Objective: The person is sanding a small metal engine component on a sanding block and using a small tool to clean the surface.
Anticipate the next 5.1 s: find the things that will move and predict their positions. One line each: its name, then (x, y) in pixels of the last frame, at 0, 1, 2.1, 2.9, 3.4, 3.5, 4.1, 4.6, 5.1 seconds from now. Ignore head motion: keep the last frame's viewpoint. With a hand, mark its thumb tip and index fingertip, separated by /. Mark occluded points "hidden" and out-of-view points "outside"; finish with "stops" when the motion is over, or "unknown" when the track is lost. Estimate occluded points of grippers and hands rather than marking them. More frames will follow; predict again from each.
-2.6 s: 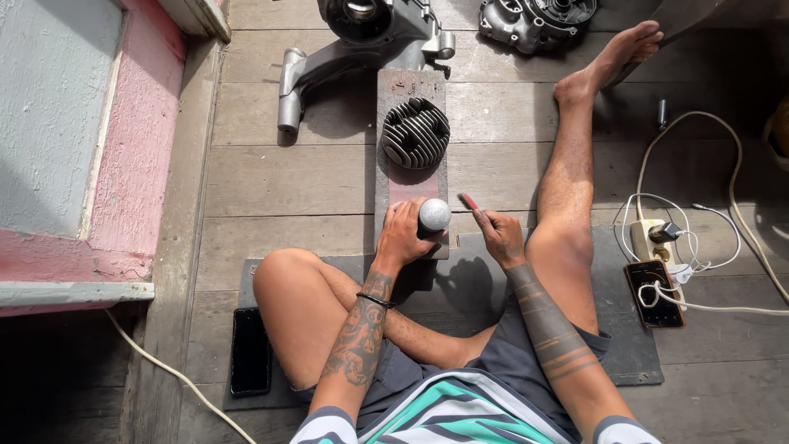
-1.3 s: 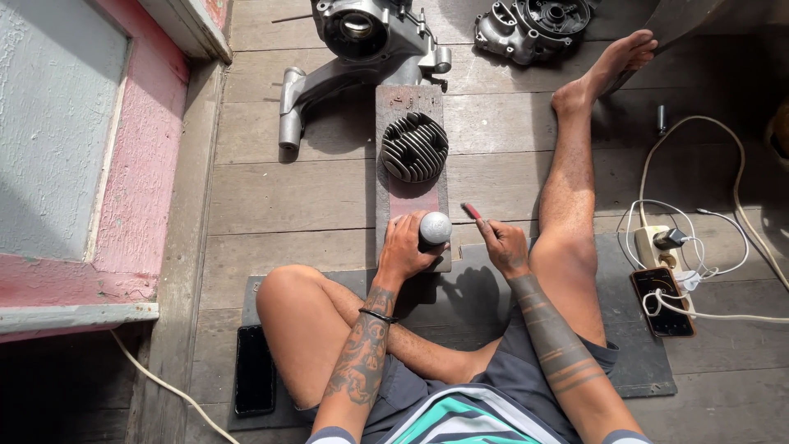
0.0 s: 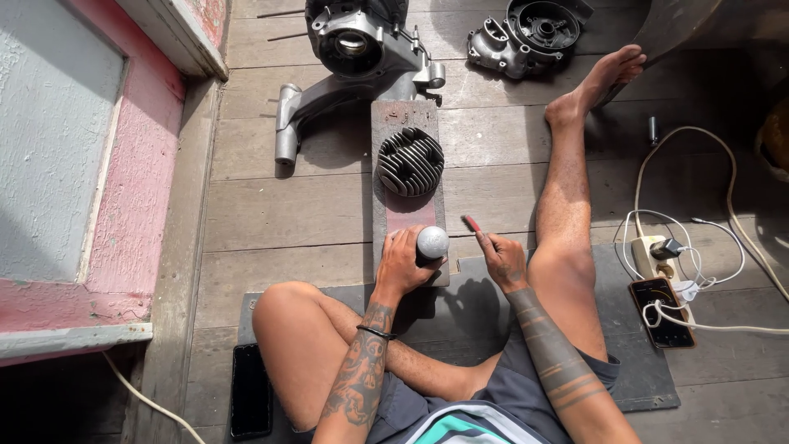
small red-handled brush: (476, 228) (463, 237) (464, 245) (452, 247) (459, 237) (460, 239) (463, 235) (453, 241) (453, 244)
right hand: (479, 231)/(494, 257) (467, 239)/(483, 264) (469, 247)/(487, 269) (457, 246)/(476, 266) (463, 238)/(481, 259) (464, 242)/(479, 262) (468, 239)/(479, 264) (458, 245)/(475, 266) (457, 246)/(475, 267)

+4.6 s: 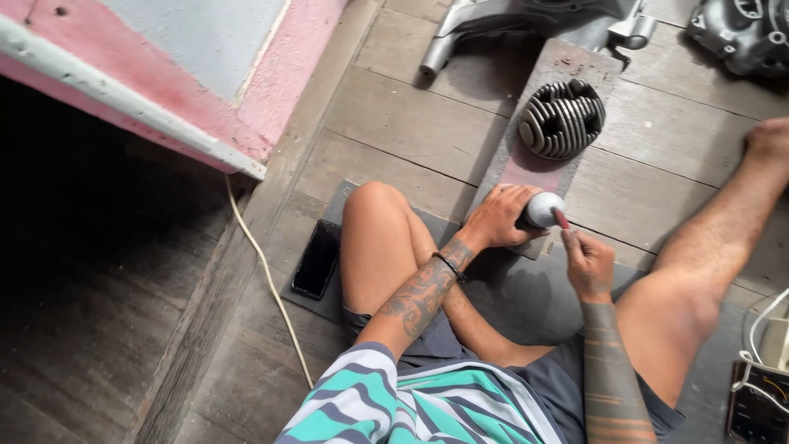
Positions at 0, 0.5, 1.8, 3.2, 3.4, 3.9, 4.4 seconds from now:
small red-handled brush: (562, 222) (562, 225) (564, 227) (589, 219) (668, 243) (629, 241) (589, 239)
right hand: (566, 228)/(572, 257) (565, 228)/(574, 258) (569, 230)/(577, 259) (592, 224)/(593, 253) (665, 251)/(647, 272) (786, 358)/(779, 362) (599, 237)/(577, 258)

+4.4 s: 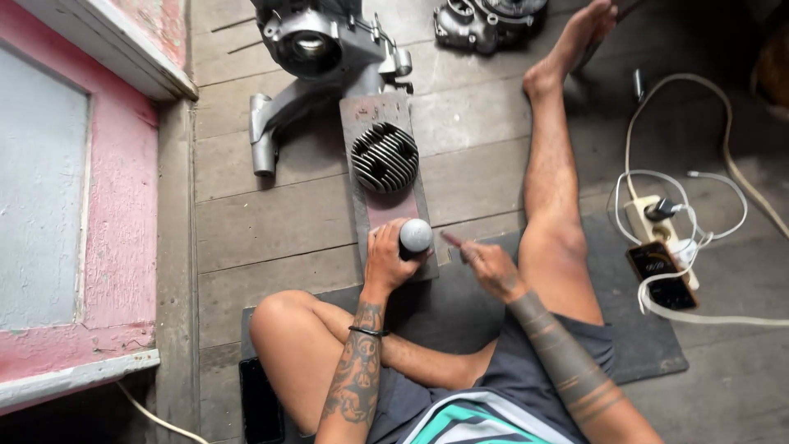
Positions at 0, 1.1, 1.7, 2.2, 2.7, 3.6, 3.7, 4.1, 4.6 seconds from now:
small red-handled brush: (455, 243) (425, 226) (432, 234) (457, 220) (445, 228) (449, 224) (442, 234) stops
left hand: (431, 257)/(409, 222) (432, 257)/(409, 222) (432, 256)/(411, 221) (435, 252)/(413, 220) (434, 253)/(411, 221) (387, 238)/(407, 217) (389, 239)/(408, 214) (417, 247)/(405, 211) (430, 253)/(410, 218)
right hand: (458, 239)/(458, 261) (433, 226)/(428, 228) (434, 227)/(446, 239) (464, 220)/(460, 228) (452, 231)/(449, 239) (456, 228)/(449, 235) (447, 236)/(442, 242) (452, 231)/(448, 240) (448, 236)/(441, 247)

